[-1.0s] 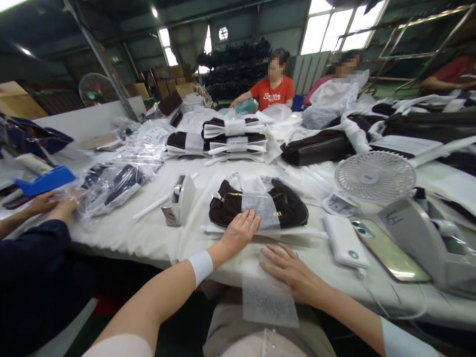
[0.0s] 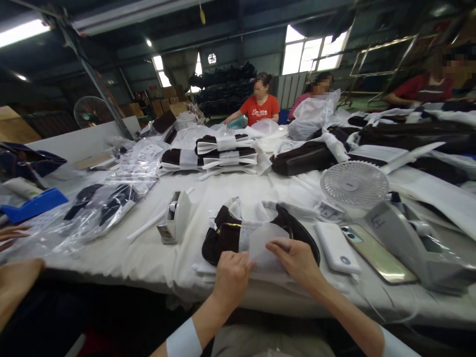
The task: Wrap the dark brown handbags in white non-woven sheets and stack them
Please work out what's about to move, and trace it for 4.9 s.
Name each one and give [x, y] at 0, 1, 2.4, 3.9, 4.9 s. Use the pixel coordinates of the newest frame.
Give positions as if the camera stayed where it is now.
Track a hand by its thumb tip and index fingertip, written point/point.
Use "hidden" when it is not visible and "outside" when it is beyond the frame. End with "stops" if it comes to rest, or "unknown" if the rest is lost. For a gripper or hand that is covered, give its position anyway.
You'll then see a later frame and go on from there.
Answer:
dark brown handbag: [260, 241] [253, 237] [259, 240] [251, 246] [259, 245]
white non-woven sheet: [264, 243] [256, 236] [259, 234] [262, 246] [268, 244]
left hand: [252, 261]/[250, 263] [245, 241]/[241, 247] [282, 269]/[280, 239] [274, 270]/[262, 236] [277, 268]/[264, 233]
right hand: [269, 242]/[269, 253] [260, 234]/[270, 243] [270, 234]/[271, 246] [457, 255]/[469, 269] [441, 289]/[443, 290]

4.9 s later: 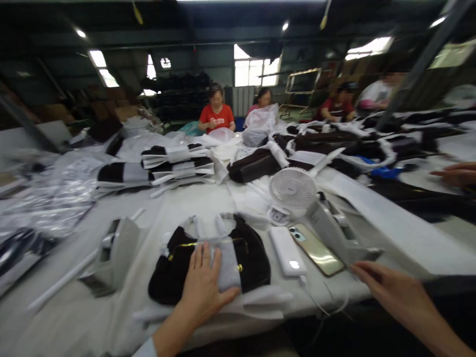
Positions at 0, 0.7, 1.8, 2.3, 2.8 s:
dark brown handbag: [212, 266] [213, 264] [204, 271] [206, 272] [209, 268]
left hand: [231, 287]/[217, 251] [237, 287]/[215, 247] [229, 294]/[220, 264] [226, 295]/[223, 269] [232, 290]/[220, 257]
right hand: [348, 270]/[350, 269] [202, 242]/[200, 237] [353, 233]/[364, 244] [370, 264]/[376, 275] unknown

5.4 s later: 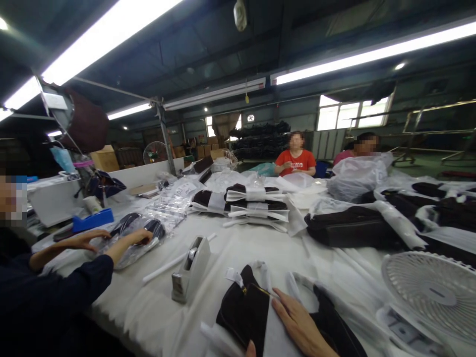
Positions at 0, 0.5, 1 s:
dark brown handbag: [283, 327] [282, 317] [272, 289]
white non-woven sheet: [281, 332] [280, 320] [276, 297]
right hand: [274, 299]/[271, 289] [275, 295]/[272, 289] [255, 253]/[259, 246]

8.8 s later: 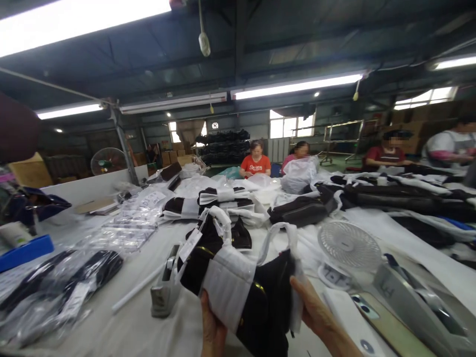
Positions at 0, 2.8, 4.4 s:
dark brown handbag: [238, 288] hidden [215, 231]
white non-woven sheet: [228, 285] hidden [212, 232]
right hand: [288, 274]/[279, 269] [256, 251]/[259, 242] unknown

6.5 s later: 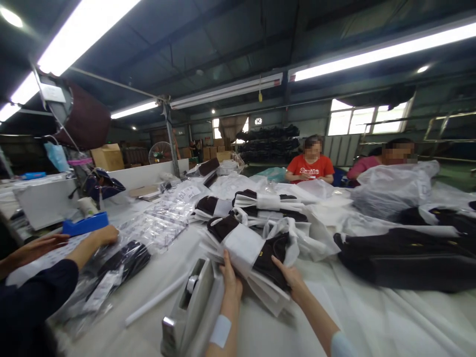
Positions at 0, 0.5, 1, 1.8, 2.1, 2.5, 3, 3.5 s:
dark brown handbag: [249, 248] [238, 240] [233, 241] stops
white non-woven sheet: [243, 246] [235, 236] [236, 256] stops
white non-woven sheet: [297, 332] [297, 332] [297, 332] outside outside outside outside outside
left hand: [224, 250]/[226, 250] [217, 245]/[220, 245] [237, 271]/[230, 270] unknown
right hand: [273, 255]/[273, 263] [256, 247]/[259, 251] [316, 320]/[322, 294] outside/[342, 348] outside outside outside outside

